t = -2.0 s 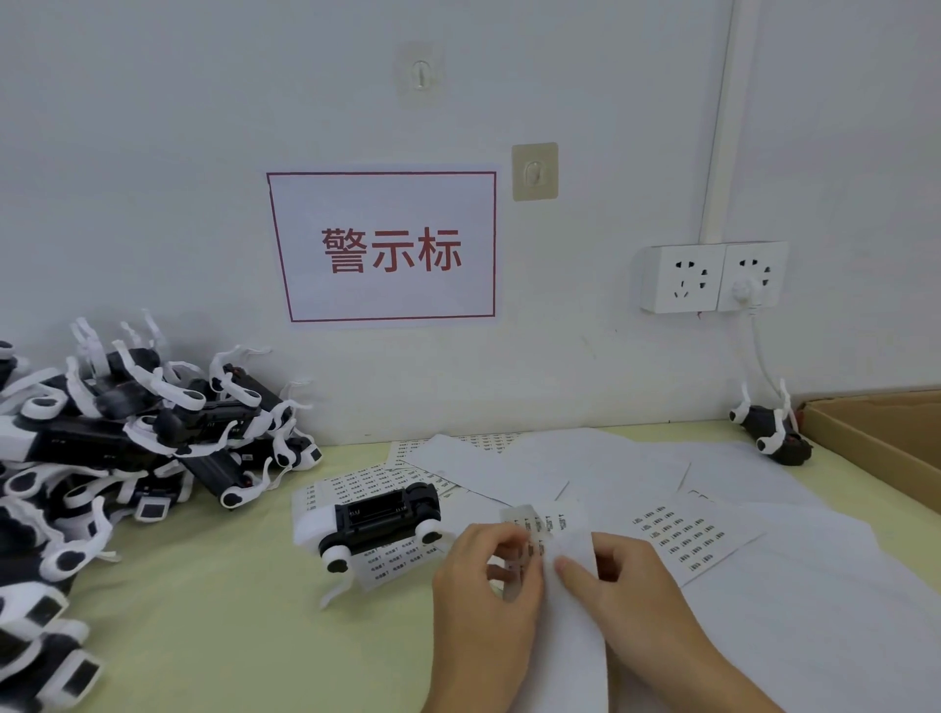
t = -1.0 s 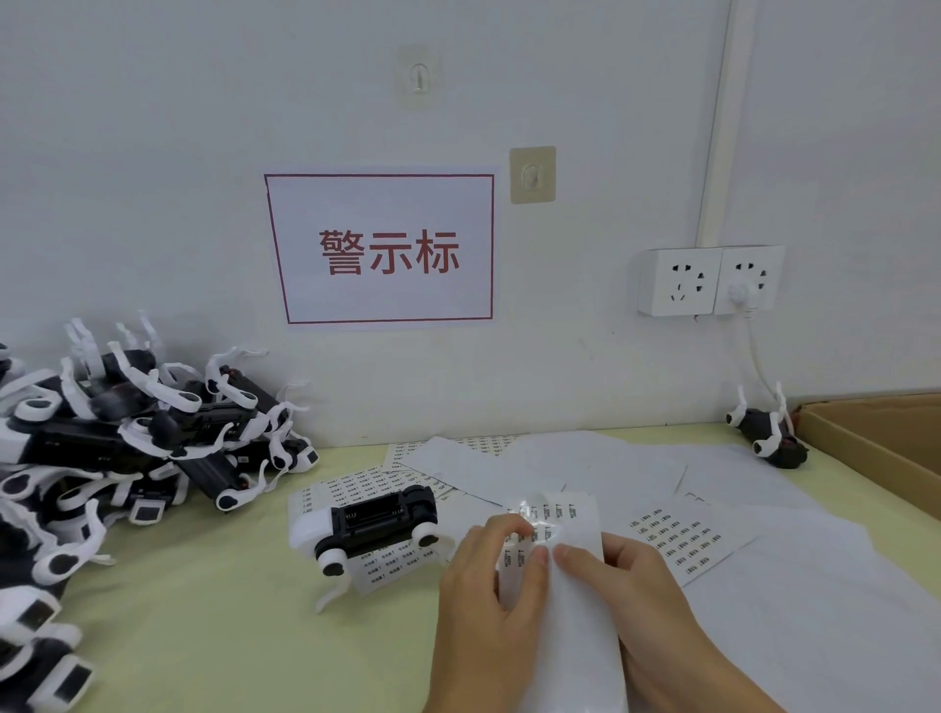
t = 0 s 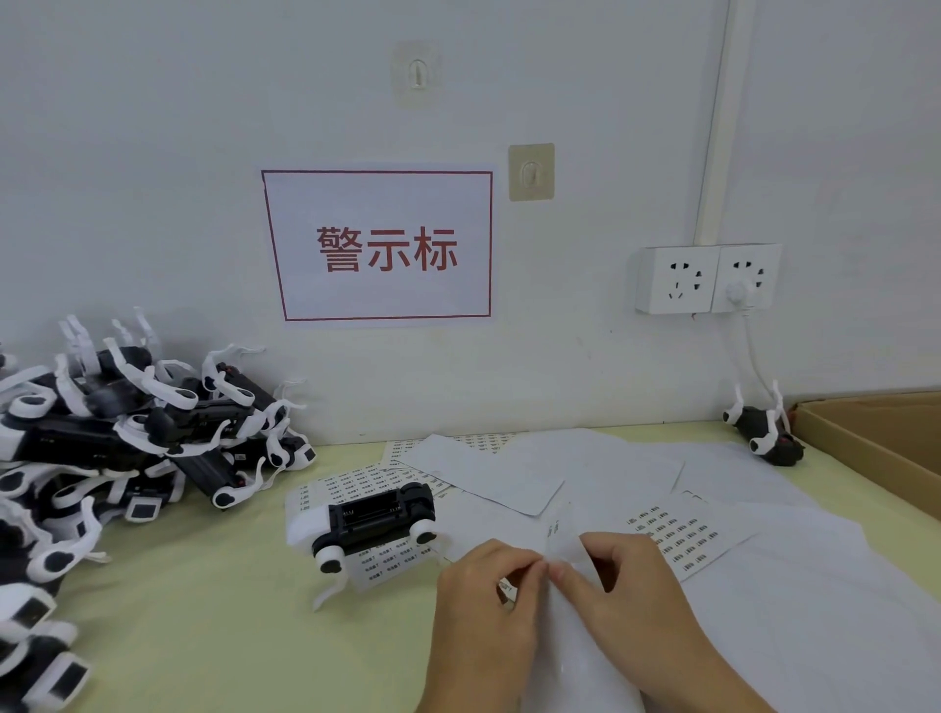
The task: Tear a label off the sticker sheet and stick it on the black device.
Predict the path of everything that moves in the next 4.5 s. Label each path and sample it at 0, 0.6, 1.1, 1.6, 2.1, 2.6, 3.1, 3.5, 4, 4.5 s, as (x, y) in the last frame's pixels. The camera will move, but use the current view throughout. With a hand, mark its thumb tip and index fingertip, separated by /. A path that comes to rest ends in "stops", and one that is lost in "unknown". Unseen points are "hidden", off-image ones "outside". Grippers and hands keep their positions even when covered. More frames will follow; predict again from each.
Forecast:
small white label: hidden hidden hidden (514, 533) (526, 535) (525, 536) (523, 537) (523, 542) (549, 549) (546, 543)
left hand: (540, 561)/(554, 570) (531, 561)/(541, 570) (513, 549)/(526, 562) (505, 535)/(522, 549) (518, 546)/(531, 547) (522, 548)/(530, 544) (508, 540)/(522, 551) (511, 540)/(521, 560) (518, 542)/(526, 559) (534, 545)/(548, 561)
right hand: (547, 561)/(560, 592) (547, 563)/(586, 598) (559, 556)/(578, 587) (567, 549)/(553, 559) (540, 556)/(518, 546) (544, 561)/(517, 544) (544, 556)/(517, 541) (544, 562)/(509, 541) (561, 559)/(542, 563) (546, 548)/(546, 561)

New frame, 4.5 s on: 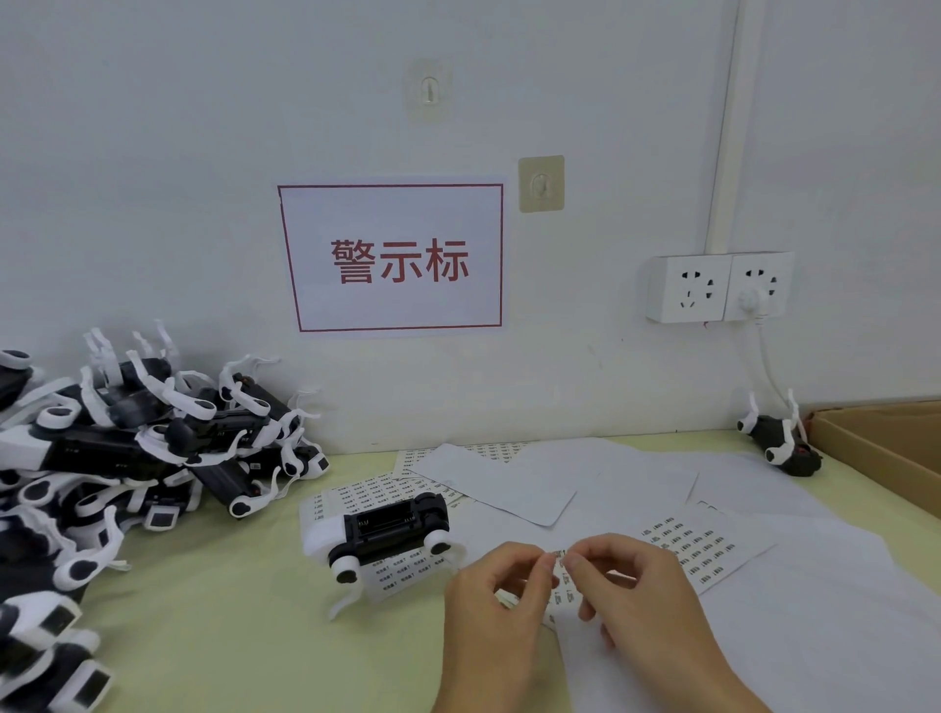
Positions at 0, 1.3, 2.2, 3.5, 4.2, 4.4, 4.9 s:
black robot dog device with white legs: (385, 529) (430, 511) (535, 580) stops
left hand: (548, 557)/(563, 573) (471, 494)/(432, 453) (559, 586)/(544, 503) (565, 594)/(562, 498) (562, 585)/(560, 498) (563, 584)/(559, 499) (568, 574)/(562, 501)
right hand: (561, 560)/(561, 573) (572, 562)/(568, 574) (575, 552)/(572, 567) stops

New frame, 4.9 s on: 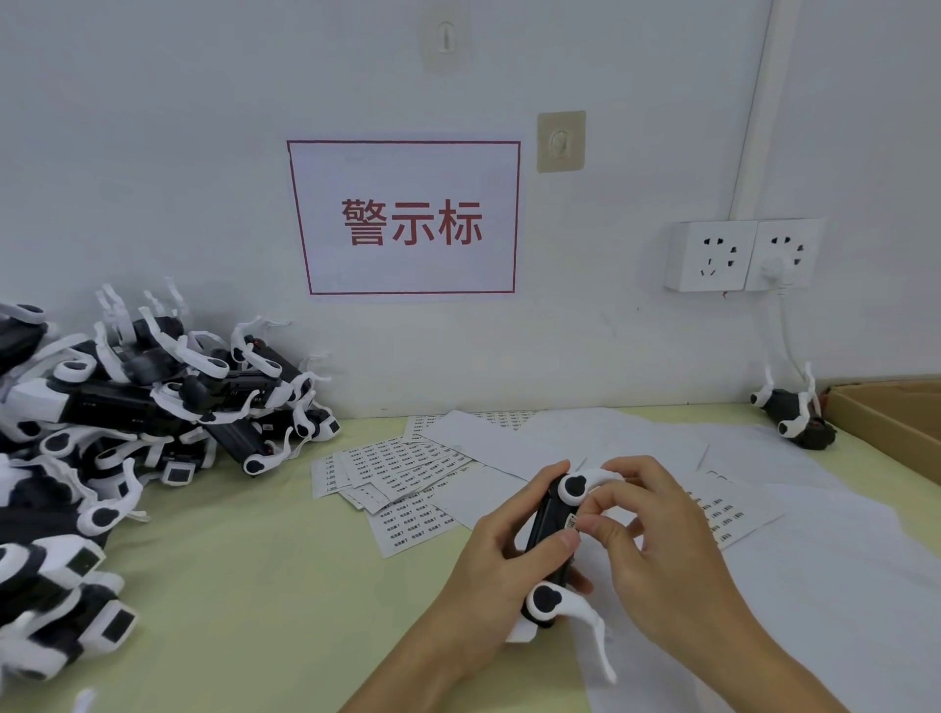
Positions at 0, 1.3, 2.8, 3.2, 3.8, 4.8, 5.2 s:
small white label: (570, 523) (572, 521) (537, 499) (533, 500) stops
black robot dog device with white legs: (550, 541) (553, 544) (528, 527) (525, 528) (523, 528) (529, 541) (523, 536)
left hand: (578, 533)/(575, 463) (573, 535)/(579, 470) (535, 519)/(546, 455) (525, 521)/(543, 457) (523, 520)/(543, 460) (537, 516)/(550, 477) (534, 512)/(539, 472)
right hand: (585, 515)/(578, 536) (583, 507)/(583, 522) (573, 507)/(543, 486) (557, 540)/(514, 508) (568, 533)/(524, 509) (574, 529)/(522, 502) (592, 539)/(532, 534)

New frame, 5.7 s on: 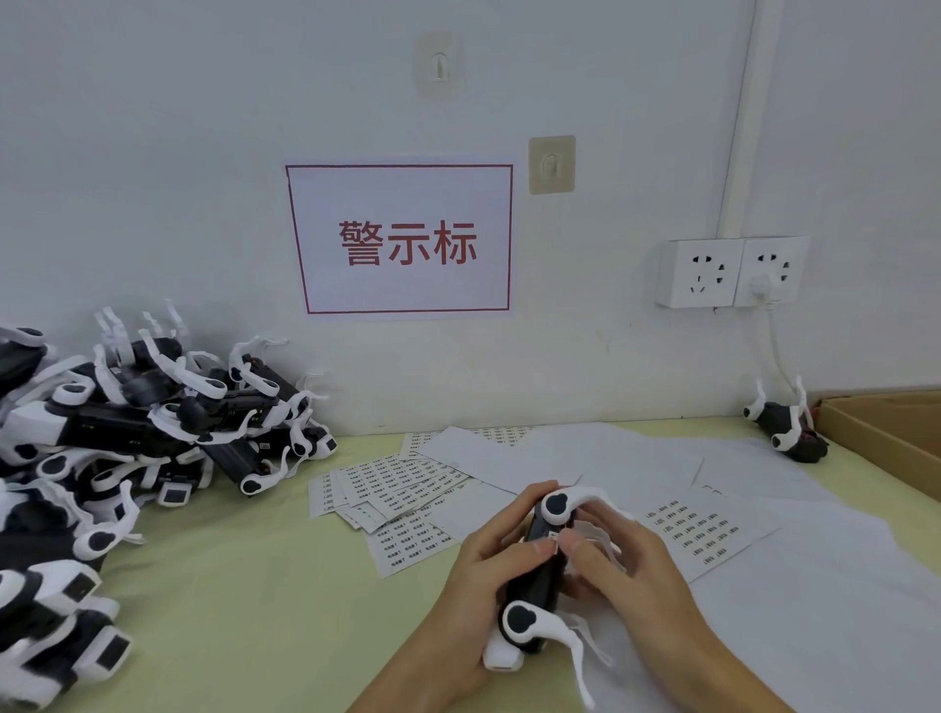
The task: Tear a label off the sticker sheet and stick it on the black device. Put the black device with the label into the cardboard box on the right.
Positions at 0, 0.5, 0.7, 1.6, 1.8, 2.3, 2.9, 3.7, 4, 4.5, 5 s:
small white label: (556, 513) (587, 503) (579, 503) (558, 510) (561, 514) (601, 504) (657, 482) hidden hidden hidden hidden
black robot dog device with white legs: (538, 570) (564, 521) (555, 516) (541, 509) (541, 510) (576, 515) (620, 475) outside outside outside outside
left hand: (562, 549)/(570, 492) (523, 522)/(525, 496) (511, 513)/(512, 493) (521, 548)/(517, 470) (515, 556)/(514, 472) (515, 506)/(529, 488) (564, 427)/(605, 421) (910, 584)/(886, 597) (891, 594)/(880, 594) (893, 539)/(893, 547) (818, 520)/(851, 529)
right hand: (552, 535)/(543, 505) (600, 497)/(612, 478) (594, 508)/(591, 489) (596, 531)/(589, 478) (608, 549)/(583, 484) (627, 520)/(604, 479) (728, 472)/(655, 480) outside outside outside outside

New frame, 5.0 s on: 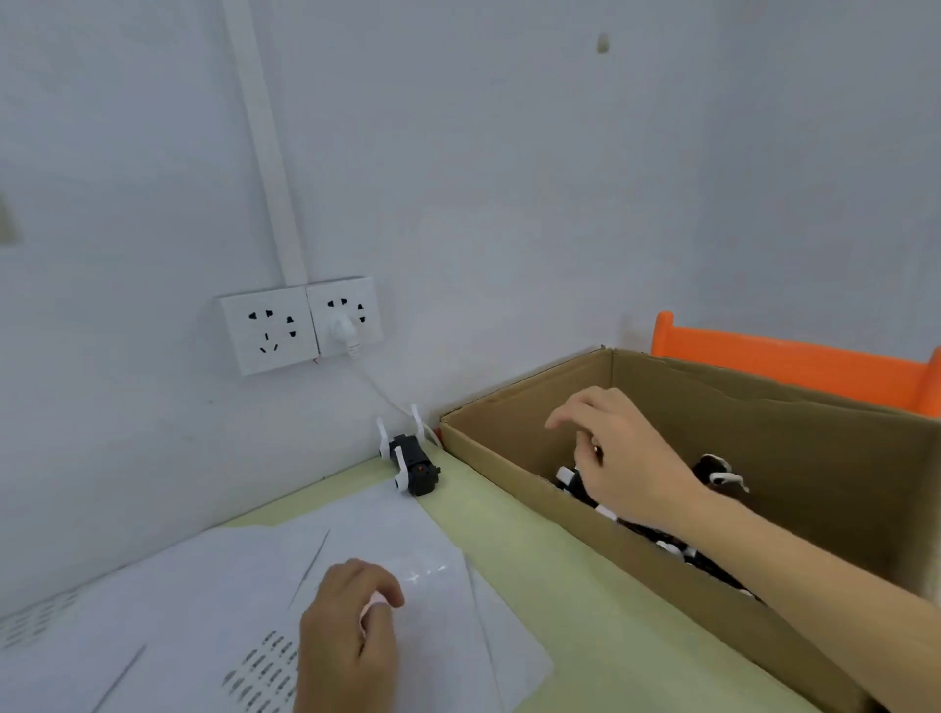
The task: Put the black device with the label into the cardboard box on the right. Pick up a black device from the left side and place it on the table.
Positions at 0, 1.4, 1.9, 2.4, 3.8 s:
left hand: (373, 610)/(401, 606) outside unknown

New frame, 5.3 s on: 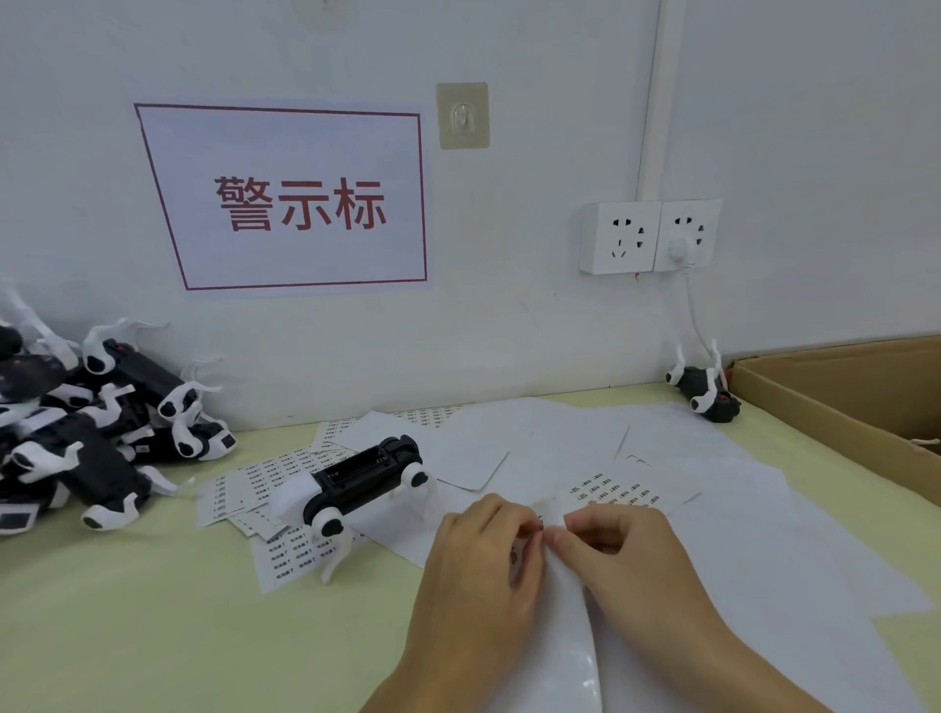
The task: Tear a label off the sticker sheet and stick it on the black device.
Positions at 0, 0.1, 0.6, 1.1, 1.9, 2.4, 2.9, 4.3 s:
white sticker sheet, mostly used: (559, 625) (556, 626) (550, 632) (551, 632) (556, 637) (546, 644) stops
small white label: hidden hidden hidden hidden hidden (488, 508) (503, 505) (538, 524)
left hand: (545, 534)/(546, 535) (542, 532)/(546, 537) (534, 531)/(545, 540) (540, 525)/(536, 539) (536, 528)/(532, 534) (487, 511)/(497, 520) (493, 506)/(502, 522) (531, 523)/(547, 543)
right hand: (545, 527)/(540, 546) (542, 529)/(534, 547) (542, 534)/(528, 556) (542, 532)/(533, 556) (543, 540)/(542, 568) (543, 548)/(522, 516) (502, 595)/(475, 501) (541, 534)/(536, 539)

